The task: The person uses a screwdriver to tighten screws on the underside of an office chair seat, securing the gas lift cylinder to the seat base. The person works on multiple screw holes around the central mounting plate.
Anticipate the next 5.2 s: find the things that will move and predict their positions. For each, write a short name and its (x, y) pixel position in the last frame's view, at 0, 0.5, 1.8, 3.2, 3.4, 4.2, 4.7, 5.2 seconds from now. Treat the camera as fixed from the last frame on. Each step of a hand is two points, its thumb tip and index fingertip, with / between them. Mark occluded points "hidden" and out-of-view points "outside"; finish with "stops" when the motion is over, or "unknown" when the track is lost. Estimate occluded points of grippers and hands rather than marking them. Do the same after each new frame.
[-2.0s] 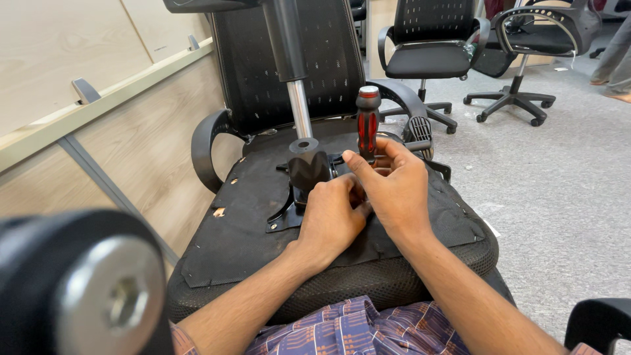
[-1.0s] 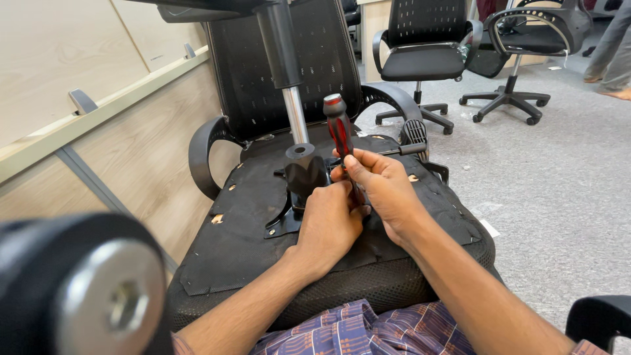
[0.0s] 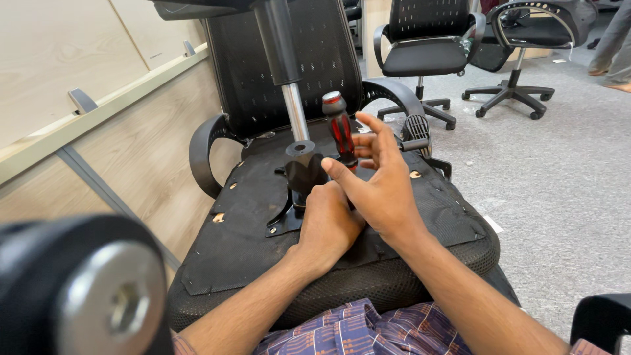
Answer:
red and black screwdriver: (345, 148) (351, 131) (358, 133) (341, 149) (340, 152) (360, 147) (351, 147) (345, 155)
left hand: (363, 207)/(358, 206) (361, 207)/(357, 205) (366, 203)/(365, 198) (368, 208)/(363, 202) (368, 208)/(361, 205) (369, 204)/(367, 194) (361, 209)/(368, 192) (378, 257)/(369, 195)
right hand: (326, 163)/(356, 113) (316, 113)/(325, 94) (332, 60)/(343, 87) (311, 78)/(326, 105) (332, 65)/(322, 117) (363, 76)/(348, 85) (350, 75)/(338, 81) (329, 88)/(318, 104)

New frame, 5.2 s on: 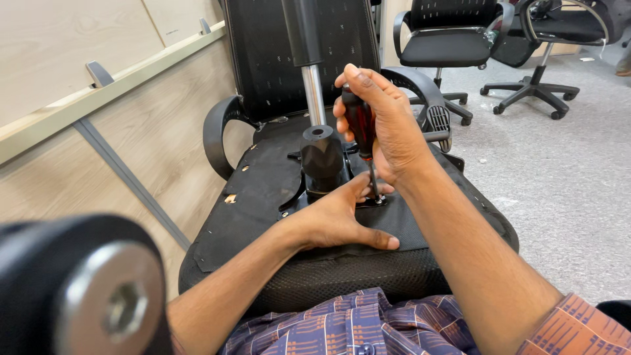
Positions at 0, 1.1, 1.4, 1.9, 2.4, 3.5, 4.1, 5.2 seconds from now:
red and black screwdriver: (365, 141) (363, 139) (371, 136) (373, 136) (373, 136) (366, 140) (381, 142) (369, 142)
left hand: (392, 247)/(384, 185) (400, 233)/(373, 188) (399, 233)/(376, 194) (397, 228)/(372, 202) (394, 225)/(373, 202) (383, 214)/(378, 196) (381, 213)/(375, 179) (382, 211)/(379, 187)
right hand: (353, 70)/(339, 87) (359, 67)/(349, 80) (353, 66)/(362, 83) (385, 62)/(363, 80) (370, 71)/(366, 73) (343, 82)/(347, 79) (377, 73)/(370, 98) (357, 68)/(345, 96)

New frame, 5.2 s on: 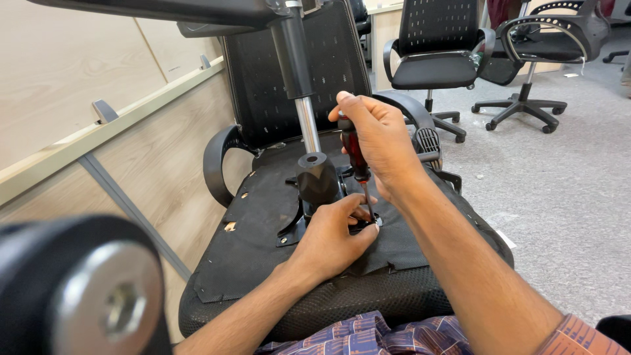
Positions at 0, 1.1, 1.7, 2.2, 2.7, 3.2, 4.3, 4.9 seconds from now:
red and black screwdriver: (359, 164) (360, 163) (365, 163) (359, 164) (369, 164) (364, 164) (357, 150) (362, 153)
left hand: (375, 229)/(372, 205) (380, 235)/(368, 201) (379, 240)/(366, 208) (376, 240)/(367, 206) (381, 240)/(371, 202) (382, 243)/(367, 210) (395, 237)/(386, 214) (384, 238)/(378, 215)
right hand: (344, 96)/(335, 121) (345, 96)/(362, 118) (356, 98)/(360, 117) (361, 90)/(339, 123) (362, 83)/(364, 106) (345, 90)/(350, 117) (332, 94)/(334, 124) (357, 90)/(345, 111)

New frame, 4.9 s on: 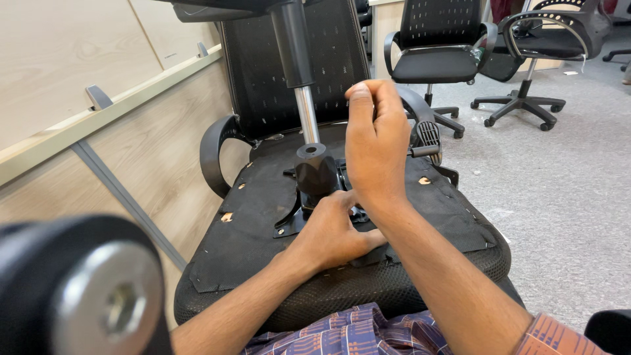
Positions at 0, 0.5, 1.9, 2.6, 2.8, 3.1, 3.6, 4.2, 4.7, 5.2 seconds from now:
red and black screwdriver: (365, 147) (370, 149) (375, 147) (366, 150) (368, 157) (373, 158) (365, 150) (371, 156) (373, 155) (375, 153)
left hand: (384, 233)/(378, 210) (380, 228)/(367, 203) (375, 229)/(366, 205) (378, 231)/(368, 201) (378, 229)/(364, 202) (377, 227)/(363, 203) (382, 229)/(372, 209) (379, 227)/(365, 201) stops
right hand: (362, 82)/(348, 103) (340, 97)/(347, 127) (392, 89)/(373, 117) (384, 66)/(361, 107) (346, 85)/(351, 120) (378, 70)/(377, 107) (338, 85)/(344, 130) (346, 95)/(358, 105) (376, 73)/(370, 100) (403, 69)/(371, 96)

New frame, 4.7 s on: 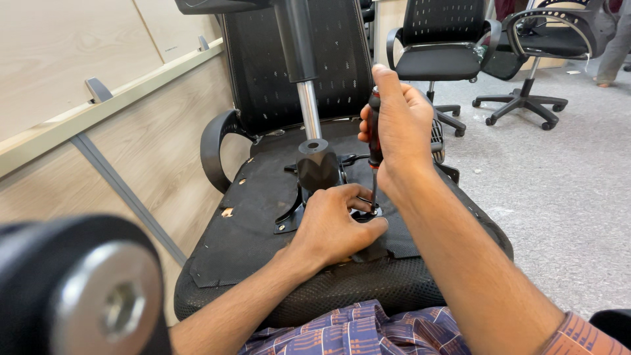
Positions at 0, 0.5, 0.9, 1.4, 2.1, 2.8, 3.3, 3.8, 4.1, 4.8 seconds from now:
left hand: (379, 223)/(367, 198) (380, 227)/(369, 197) (381, 225)/(367, 200) (380, 225)/(368, 204) (383, 222)/(368, 201) (385, 228)/(374, 194) (378, 223)/(366, 199) (374, 221)/(361, 183) (377, 224)/(365, 201) (377, 210)/(361, 195)
right hand: (380, 68)/(374, 95) (407, 63)/(374, 92) (384, 69)/(371, 108) (379, 64)/(364, 102) (401, 76)/(382, 105) (374, 77)/(378, 100) (397, 70)/(383, 104) (393, 64)/(381, 93) (383, 67)/(356, 119) (400, 70)/(392, 103)

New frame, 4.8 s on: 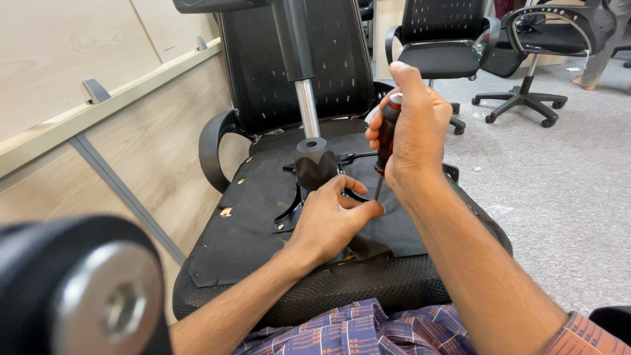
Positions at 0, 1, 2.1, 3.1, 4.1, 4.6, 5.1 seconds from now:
red and black screwdriver: (385, 150) (360, 150) (372, 148) (372, 149) (372, 149) (366, 150) (372, 143)
left hand: (376, 209)/(360, 194) (375, 209)/(371, 199) (377, 209)/(372, 193) (376, 207)/(367, 183) (379, 207)/(369, 187) (378, 207)/(367, 186) (376, 205)/(371, 190)
right hand: (398, 68)/(390, 101) (354, 89)/(351, 100) (374, 76)/(357, 101) (368, 78)/(359, 93) (360, 82)/(355, 91) (361, 82)/(353, 88) (382, 75)/(380, 72)

